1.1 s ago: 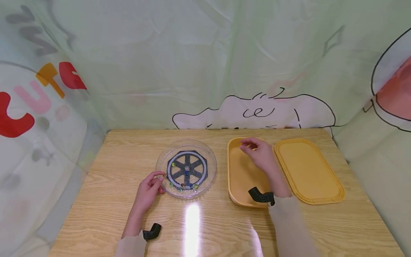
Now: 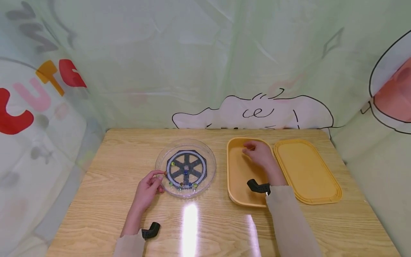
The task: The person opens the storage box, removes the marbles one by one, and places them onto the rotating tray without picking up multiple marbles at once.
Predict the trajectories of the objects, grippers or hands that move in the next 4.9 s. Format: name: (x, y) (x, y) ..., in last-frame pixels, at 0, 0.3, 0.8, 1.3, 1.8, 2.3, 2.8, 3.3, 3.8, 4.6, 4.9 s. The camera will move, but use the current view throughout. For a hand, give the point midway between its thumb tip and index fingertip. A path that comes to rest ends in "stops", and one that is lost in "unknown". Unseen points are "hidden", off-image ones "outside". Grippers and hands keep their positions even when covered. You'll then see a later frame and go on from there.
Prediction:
yellow-green glass marble: hidden hidden hidden hidden hidden (271, 194) hidden hidden hidden (246, 182) (246, 181)
right hand: (253, 148) (253, 149) (256, 153) (257, 155) (256, 168) (258, 182) (263, 194) (263, 202) (260, 201) (252, 184) (253, 183)

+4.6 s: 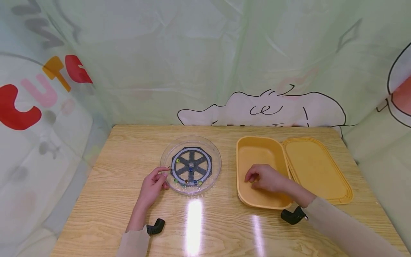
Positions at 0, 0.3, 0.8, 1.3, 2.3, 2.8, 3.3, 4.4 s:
yellow-green glass marble: (252, 181) (252, 180) (252, 180) (252, 180) (253, 177) (253, 168) (244, 158) (199, 170)
right hand: (258, 184) (259, 183) (259, 180) (261, 180) (261, 177) (261, 169) (252, 160) (208, 172)

